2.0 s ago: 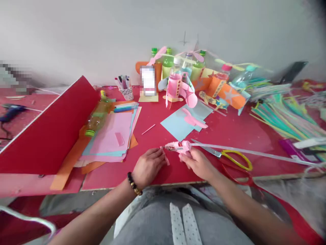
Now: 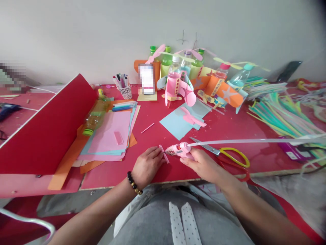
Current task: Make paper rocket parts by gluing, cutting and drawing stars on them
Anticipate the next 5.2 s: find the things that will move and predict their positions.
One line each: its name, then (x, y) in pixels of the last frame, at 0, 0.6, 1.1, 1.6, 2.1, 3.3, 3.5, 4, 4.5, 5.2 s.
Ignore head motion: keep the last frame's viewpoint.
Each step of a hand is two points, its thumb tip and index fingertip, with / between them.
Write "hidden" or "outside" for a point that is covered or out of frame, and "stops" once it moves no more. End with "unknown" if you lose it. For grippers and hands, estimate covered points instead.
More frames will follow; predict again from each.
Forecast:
pink hot glue gun: (182, 149) (186, 157) (187, 159) (186, 159) (185, 157) (216, 145) (217, 140) (212, 141) stops
left hand: (166, 159)/(164, 154) (165, 159)/(165, 154) (165, 159)/(165, 154) (166, 159)/(165, 154) (166, 159)/(165, 154) (161, 155)/(164, 154) (161, 156)/(164, 154) (161, 155)/(163, 155) (163, 157)/(163, 157) (167, 151)/(164, 153)
right hand: (181, 158)/(176, 154) (186, 166)/(178, 159) (188, 168)/(179, 159) (187, 168)/(179, 160) (186, 167)/(176, 157) (211, 153)/(213, 154) (213, 146)/(218, 151) (214, 145)/(221, 151) (172, 163)/(172, 162) (169, 156)/(169, 158)

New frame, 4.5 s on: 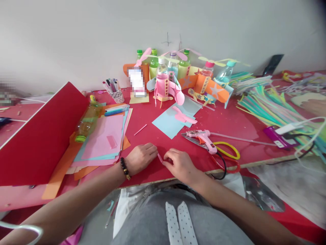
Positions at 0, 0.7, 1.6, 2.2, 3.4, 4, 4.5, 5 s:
narrow pink paper strip (rolled stick): (160, 157) (159, 155) (160, 153) (160, 153) (159, 153) (159, 152) stops
left hand: (155, 156)/(156, 157) (159, 150)/(157, 153) (158, 149)/(156, 150) (158, 149)/(157, 149) (158, 149)/(157, 148) (158, 150)/(157, 149) (154, 143)/(152, 144) (156, 145)/(152, 145)
right hand: (164, 162)/(165, 161) (162, 156)/(162, 157) (163, 154)/(163, 156) (164, 153)/(163, 156) (164, 161)/(159, 156) (163, 161)/(159, 155) stops

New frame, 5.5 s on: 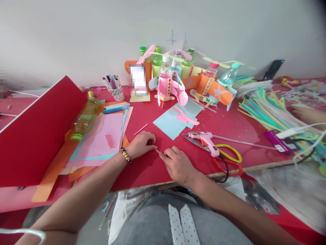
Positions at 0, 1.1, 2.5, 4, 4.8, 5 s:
narrow pink paper strip (rolled stick): (158, 152) (160, 153) (157, 151) (162, 142) (151, 126) (151, 125)
left hand: (157, 146)/(152, 145) (154, 145)/(151, 145) (155, 145)/(153, 145) (155, 140)/(158, 141) (141, 124)/(140, 130) (144, 126)/(142, 131)
right hand: (165, 162)/(159, 154) (167, 163)/(163, 160) (160, 164)/(157, 151) (167, 142)/(165, 144) (156, 128)/(154, 129) (156, 128)/(155, 129)

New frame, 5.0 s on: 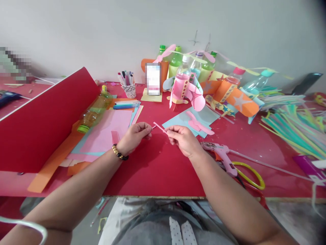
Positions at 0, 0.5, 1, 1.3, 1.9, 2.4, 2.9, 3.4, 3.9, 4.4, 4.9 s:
narrow pink paper strip (rolled stick): (161, 128) (158, 133) (158, 137) (157, 137) (157, 136) (158, 137) (158, 141) (157, 137) (160, 141) (165, 129) (173, 120)
left hand: (153, 128)/(149, 133) (158, 137)/(152, 127) (155, 134)/(156, 135) (153, 132)/(157, 131) (154, 135)/(153, 132) (153, 133)/(155, 133) (158, 141)/(159, 141) (154, 133)/(150, 136) (157, 137)/(156, 137) (153, 130)/(151, 137) (173, 188)/(182, 163)
right hand: (167, 132)/(164, 132) (163, 135)/(161, 136) (162, 139)/(161, 139) (163, 139)/(162, 139) (163, 139)/(162, 139) (161, 139)/(162, 141) (159, 141)/(160, 144) (161, 138)/(160, 143) (160, 140)/(160, 145) (168, 130)/(167, 135) (176, 123)/(173, 126)

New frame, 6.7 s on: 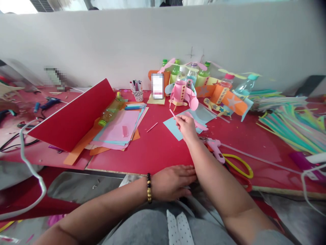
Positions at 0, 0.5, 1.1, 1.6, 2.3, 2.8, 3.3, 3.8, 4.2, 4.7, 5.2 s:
pink hot glue gun: (213, 146) (213, 146) (213, 146) (213, 146) (213, 146) (211, 144) (212, 153) (216, 158) (214, 159) (216, 159) (217, 158)
narrow pink paper strip (rolled stick): (174, 115) (170, 118) (159, 132) (152, 127) (152, 125) stops
left hand: (191, 192)/(196, 172) (191, 191)/(195, 189) (155, 130)/(156, 133) (150, 127)/(146, 131) (147, 127)/(146, 128) (145, 128)/(145, 129) (149, 125)/(147, 127) (160, 127)/(160, 130) (188, 120)/(187, 118) (191, 124)/(191, 121) (186, 120)/(181, 121)
right hand: (175, 116)/(174, 120) (173, 119)/(173, 124) (165, 129)/(165, 133) (168, 122)/(167, 126) (205, 137)/(204, 137) (212, 150)/(217, 157) (208, 165)/(210, 165) (208, 169)/(207, 176) stops

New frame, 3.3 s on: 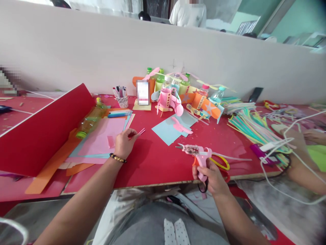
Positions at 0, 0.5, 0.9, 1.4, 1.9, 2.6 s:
pink hot glue gun: (200, 154) (203, 159) (202, 160) (203, 159) (204, 158) (215, 157)
pink paper propeller cutout: (182, 127) (182, 127) (183, 125) (184, 125) (188, 126) (188, 126)
pink paper propeller cutout: hidden hidden hidden hidden (177, 128) (184, 132)
left hand: (139, 134)/(136, 136) (150, 134)/(150, 137) (175, 125)/(174, 124) (178, 128)/(178, 126) (174, 126)/(170, 126) (187, 137)/(177, 133)
right hand: (197, 166)/(199, 165) (198, 169)/(197, 175) (197, 170)/(196, 176) (199, 169)/(197, 174) (199, 169)/(198, 175) (201, 166)/(201, 166)

